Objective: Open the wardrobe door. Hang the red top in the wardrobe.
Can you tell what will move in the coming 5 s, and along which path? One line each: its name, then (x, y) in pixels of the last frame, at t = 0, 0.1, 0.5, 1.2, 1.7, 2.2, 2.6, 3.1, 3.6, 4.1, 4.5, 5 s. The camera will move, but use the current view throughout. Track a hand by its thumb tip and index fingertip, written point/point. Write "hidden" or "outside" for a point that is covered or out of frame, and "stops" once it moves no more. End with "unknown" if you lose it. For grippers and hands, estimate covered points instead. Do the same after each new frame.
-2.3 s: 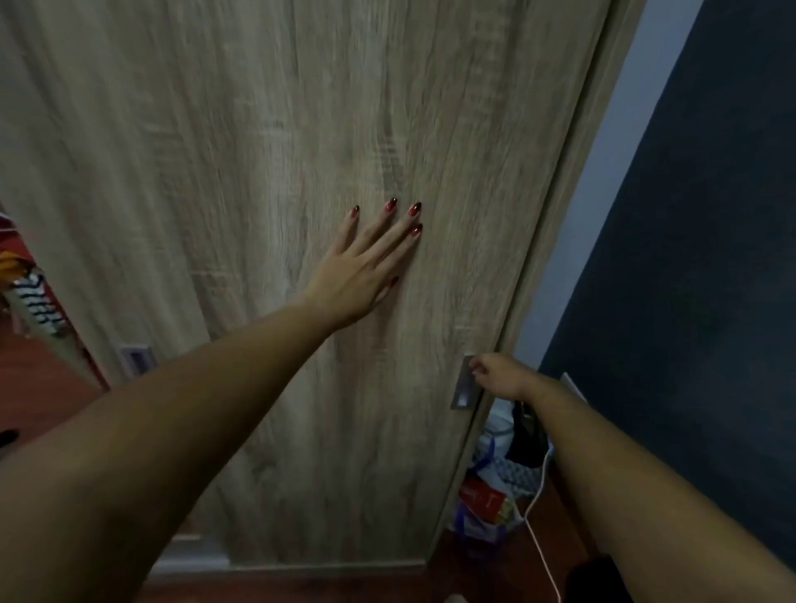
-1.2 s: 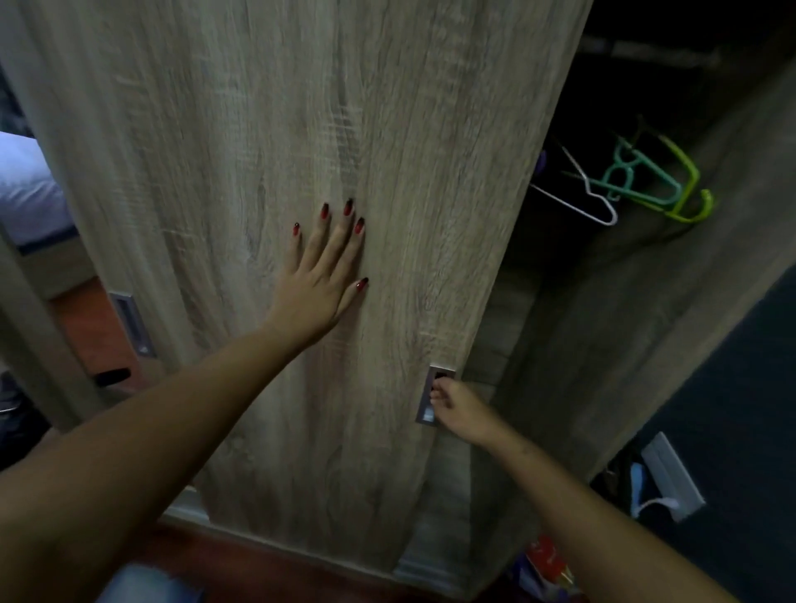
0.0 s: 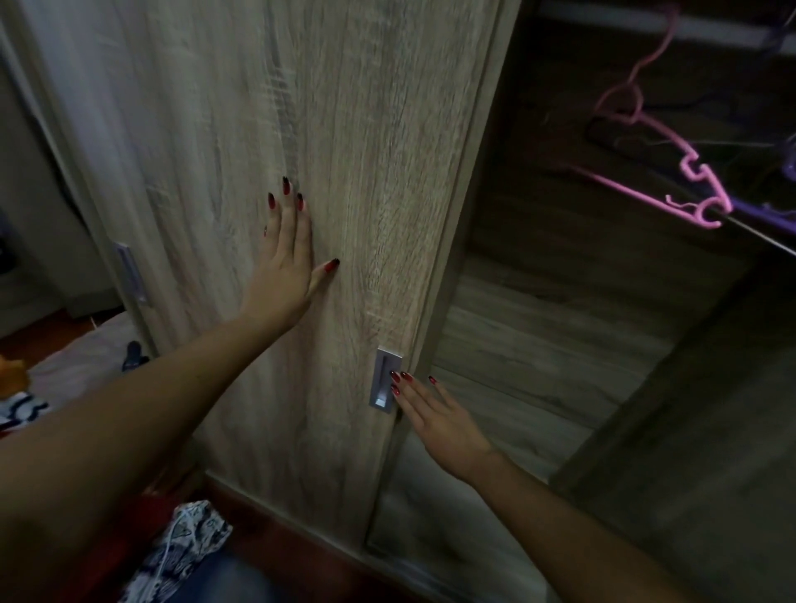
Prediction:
wooden sliding wardrobe door: (267, 249) (270, 251) (281, 251) (233, 226) stops
red polo top with white trim: hidden hidden outside outside outside outside outside outside outside (147, 451) (703, 447) (706, 381)
pink plastic hanger: (653, 155) (653, 155) (653, 155) (653, 155) (653, 155) (653, 155) (653, 155) (653, 155) (653, 155) (653, 155) (653, 155) (653, 134)
left hand: (335, 260)/(300, 204) (335, 261)/(300, 204) (325, 279)/(293, 229) outside outside outside outside outside outside (130, 224)/(139, 208) (462, 244)/(491, 212) (618, 183)/(652, 138)
right hand: (429, 427)/(402, 392) (431, 427)/(401, 392) (416, 450)/(396, 402) outside outside outside outside outside outside (311, 133)/(297, 127) (724, 183)/(704, 178) (733, 153)/(730, 133)

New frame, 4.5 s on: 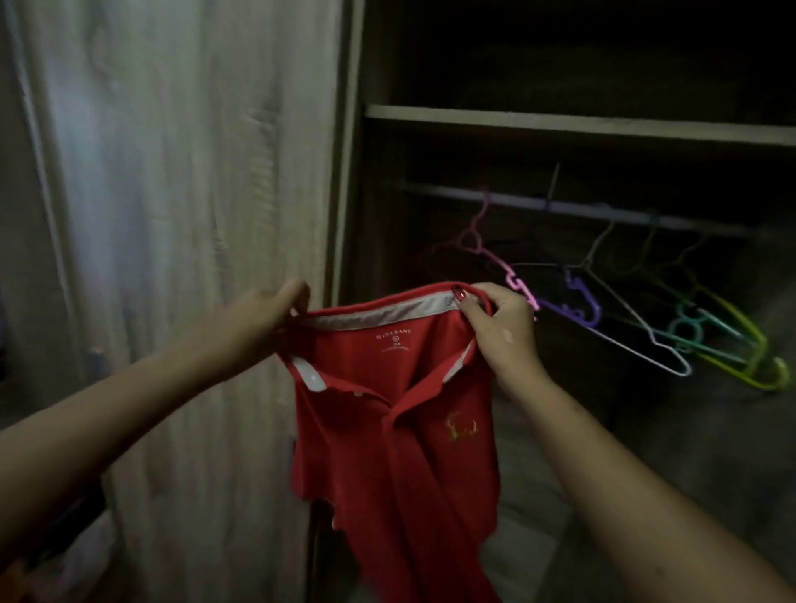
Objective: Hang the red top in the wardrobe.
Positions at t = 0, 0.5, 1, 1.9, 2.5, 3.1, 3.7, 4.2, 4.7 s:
red polo top with white trim: (404, 454) (445, 423) (386, 404) (427, 446) (438, 451) (474, 480) (484, 471) (479, 393) (444, 379)
pink plastic hanger: (485, 261) (479, 262) (486, 250) (512, 228) (492, 375) (502, 346) (494, 328) (481, 220) (451, 231)
left hand: (298, 334)/(309, 314) (415, 295)/(437, 268) (395, 306)/(412, 271) (420, 320)/(449, 289) (397, 316)/(420, 312) (410, 335)/(421, 325) (412, 310)/(423, 312) (412, 274)/(411, 251) (374, 273)/(376, 254)
right hand: (461, 294)/(453, 291) (514, 274)/(512, 262) (498, 288)/(494, 276) (516, 294)/(500, 302) (511, 376)/(509, 386) (523, 334)/(516, 351) (574, 368)/(571, 375) (501, 254)/(492, 251) (455, 260)/(448, 264)

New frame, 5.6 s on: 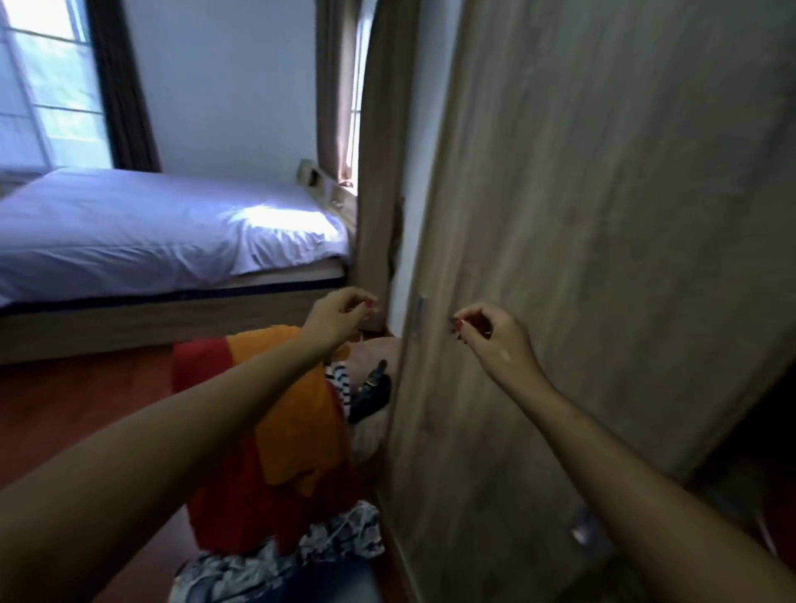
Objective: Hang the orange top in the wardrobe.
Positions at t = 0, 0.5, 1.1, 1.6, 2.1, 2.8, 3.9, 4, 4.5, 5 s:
orange T-shirt: (296, 416) (285, 386) (267, 346) (254, 391) (267, 374) (682, 512) outside outside outside outside
left hand: (366, 306)/(375, 305) (236, 326)/(215, 343) (230, 301)/(241, 296) (238, 363)/(238, 356) (262, 318)/(272, 321) (650, 407)/(600, 401) outside outside outside outside
right hand: (460, 326)/(454, 322) (313, 339)/(316, 344) (287, 377)/(286, 374) (277, 346)/(293, 344) (308, 307)/(298, 313) outside outside outside outside outside

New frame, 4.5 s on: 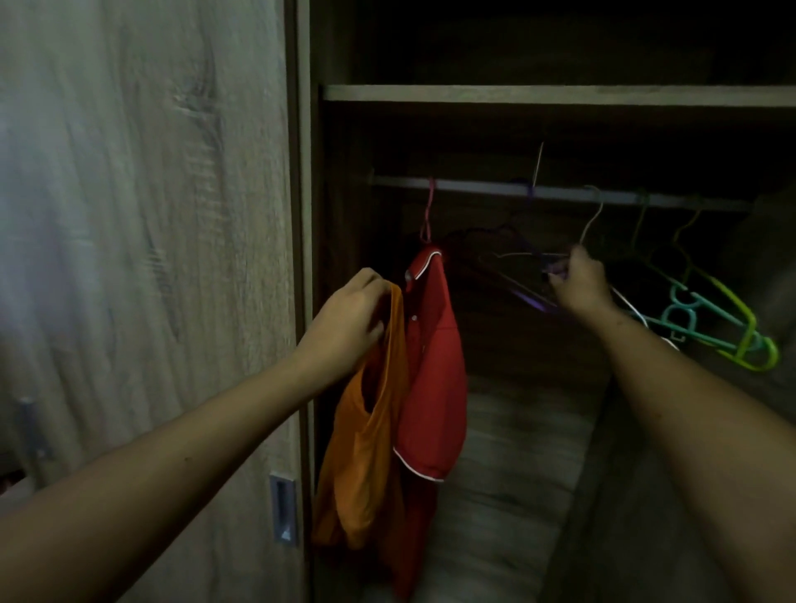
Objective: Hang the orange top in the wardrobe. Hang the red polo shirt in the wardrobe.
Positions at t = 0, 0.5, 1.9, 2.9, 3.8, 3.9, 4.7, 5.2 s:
red polo top with white trim: (429, 398) (429, 398) (429, 398) (403, 353) (386, 404) stops
orange T-shirt: (363, 435) (397, 478) (512, 578) (640, 462) (483, 416) (565, 389) stops
purple plastic hanger: (520, 267) (527, 340) (497, 361) (598, 260) (498, 215) (506, 208) stops
left hand: (385, 317)/(399, 285) (381, 322)/(399, 292) (420, 352)/(439, 335) (406, 323)/(398, 312) (343, 319)/(351, 306) (309, 328)/(322, 314) outside outside
right hand: (554, 274)/(558, 256) (531, 345)/(530, 341) (519, 368)/(522, 393) (729, 268)/(714, 288) (471, 267)/(479, 256) (439, 266)/(440, 252) outside outside

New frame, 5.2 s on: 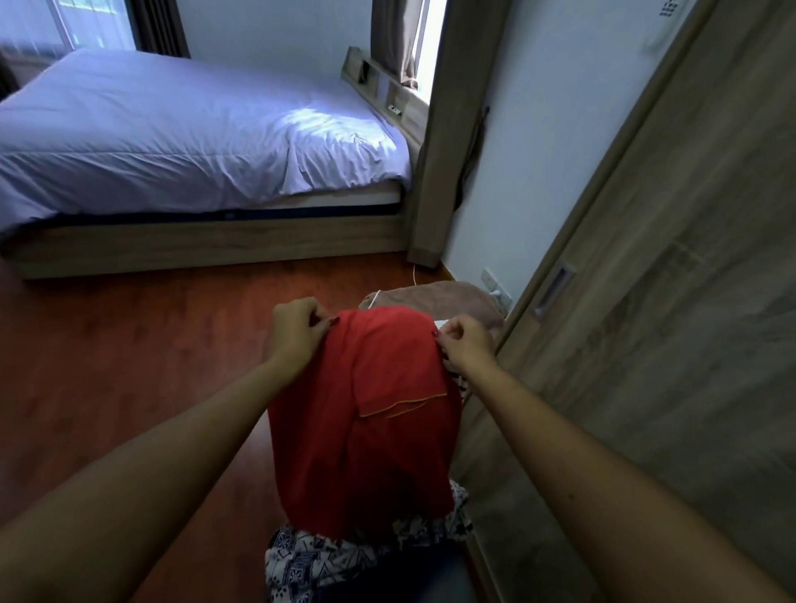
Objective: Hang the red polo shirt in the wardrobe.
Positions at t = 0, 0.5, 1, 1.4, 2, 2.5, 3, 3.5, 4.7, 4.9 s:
red polo shirt with yellow trim: (367, 416) (401, 440) (409, 425) (639, 504) hidden hidden hidden hidden hidden hidden
left hand: (330, 322)/(328, 325) (375, 405)/(373, 411) (381, 346)/(378, 355) (497, 389)/(549, 388) unknown
right hand: (438, 329)/(441, 332) (463, 361)/(454, 377) (470, 348)/(466, 343) (792, 397)/(764, 358) unknown

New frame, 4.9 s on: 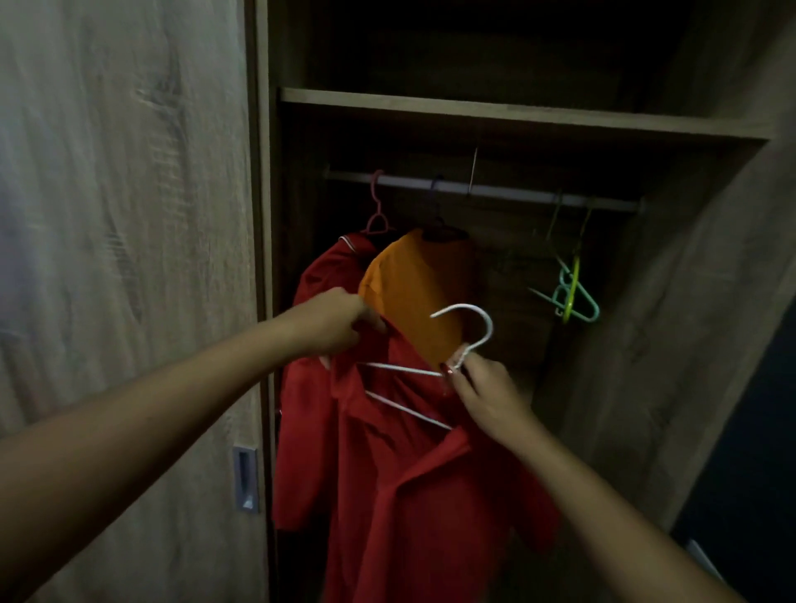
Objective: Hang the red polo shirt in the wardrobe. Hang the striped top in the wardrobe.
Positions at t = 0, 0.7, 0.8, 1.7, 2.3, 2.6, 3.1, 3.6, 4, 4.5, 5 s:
red polo shirt with yellow trim: (417, 485) (453, 483) (442, 482) (488, 458) (558, 398) (483, 400) (462, 404) hidden hidden hidden hidden
white wire hanger: (435, 379) (469, 348) (466, 354) (483, 319) (517, 243) (495, 240) (491, 242) hidden hidden hidden hidden
left hand: (345, 333)/(385, 332) (383, 341)/(379, 349) (379, 342)/(379, 346) (401, 313)/(394, 318) (416, 298)/(410, 287) (409, 303)/(409, 289) (340, 332)/(347, 312) outside outside outside outside
right hand: (450, 365)/(450, 374) (511, 335)/(518, 359) (520, 374)/(544, 394) (586, 345)/(579, 354) (547, 262)/(546, 258) (504, 277)/(500, 276) (400, 307)/(395, 302) outside outside outside outside

